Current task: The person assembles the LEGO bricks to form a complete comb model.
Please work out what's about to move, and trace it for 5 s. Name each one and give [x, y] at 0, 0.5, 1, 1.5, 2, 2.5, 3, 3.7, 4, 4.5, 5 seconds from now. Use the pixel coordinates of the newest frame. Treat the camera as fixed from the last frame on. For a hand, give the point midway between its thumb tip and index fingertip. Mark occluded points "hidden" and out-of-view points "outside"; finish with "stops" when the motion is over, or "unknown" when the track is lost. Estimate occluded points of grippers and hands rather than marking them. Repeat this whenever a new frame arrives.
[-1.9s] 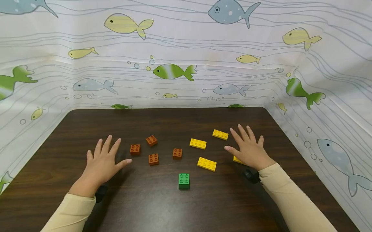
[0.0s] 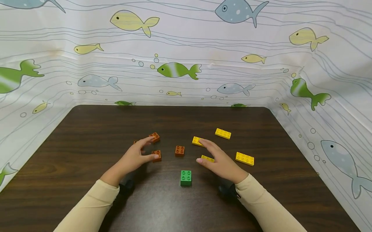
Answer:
orange-brown 2x2 brick: [156, 155] [156, 155] [156, 155] [156, 156] [157, 156] [158, 154] [163, 155] [173, 162] [177, 165] [181, 170] [185, 173]
left hand: [152, 147] [154, 153] [155, 154] [155, 156] [154, 158] [155, 155] [161, 157] [170, 165] [175, 168] [180, 173] [183, 177]
right hand: [195, 151] [188, 160] [185, 173] [185, 180] stops

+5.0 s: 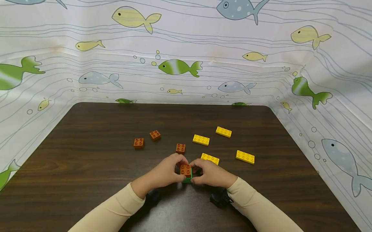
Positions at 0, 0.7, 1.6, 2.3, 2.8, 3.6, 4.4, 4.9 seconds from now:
right hand: [186, 177] [185, 177] [186, 174] [187, 176] [187, 176] [203, 157] [208, 161] [208, 163]

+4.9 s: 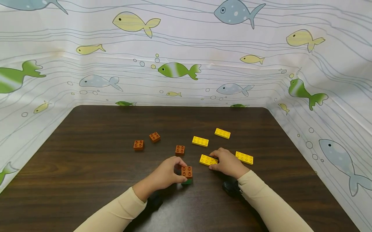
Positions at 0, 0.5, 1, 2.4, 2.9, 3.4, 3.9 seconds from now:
yellow 2x4 plate: [209, 160] [207, 160] [200, 161] [193, 168] stops
right hand: [207, 164] [205, 163] [198, 164] [191, 171] stops

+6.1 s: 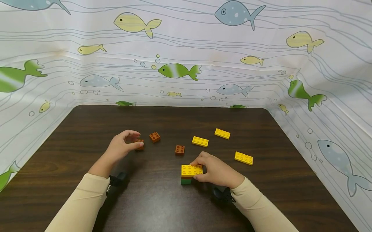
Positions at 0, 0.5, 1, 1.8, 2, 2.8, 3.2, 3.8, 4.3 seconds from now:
orange-brown 2x2 brick: [139, 145] [139, 145] [139, 145] [138, 145] [138, 144] [145, 137] [157, 141] [169, 150] [180, 158]
left hand: [138, 140] [131, 140] [134, 142] [135, 146] [135, 146] [142, 139] [154, 143] [167, 153] [178, 161]

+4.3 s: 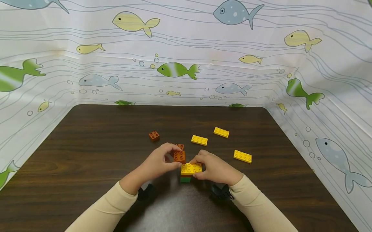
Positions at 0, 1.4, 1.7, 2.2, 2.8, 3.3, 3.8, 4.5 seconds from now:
orange-brown 2x2 brick: [180, 157] [185, 165] stops
left hand: [178, 160] [184, 169] stops
right hand: [189, 173] [188, 170] [186, 168] [185, 169] [185, 169] [186, 169] [187, 168] [219, 149]

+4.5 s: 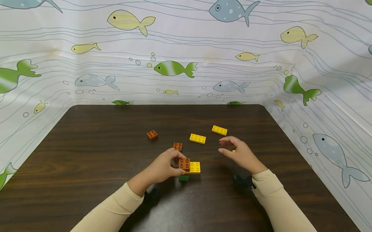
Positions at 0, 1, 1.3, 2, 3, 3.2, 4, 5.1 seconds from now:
yellow 2x4 plate: [234, 151] [241, 154] [241, 154] [225, 150] [196, 160] [193, 161] [189, 163] [190, 163]
right hand: [217, 147] [237, 153] [239, 155] [222, 152] [193, 162] [190, 164] [186, 165] [186, 167]

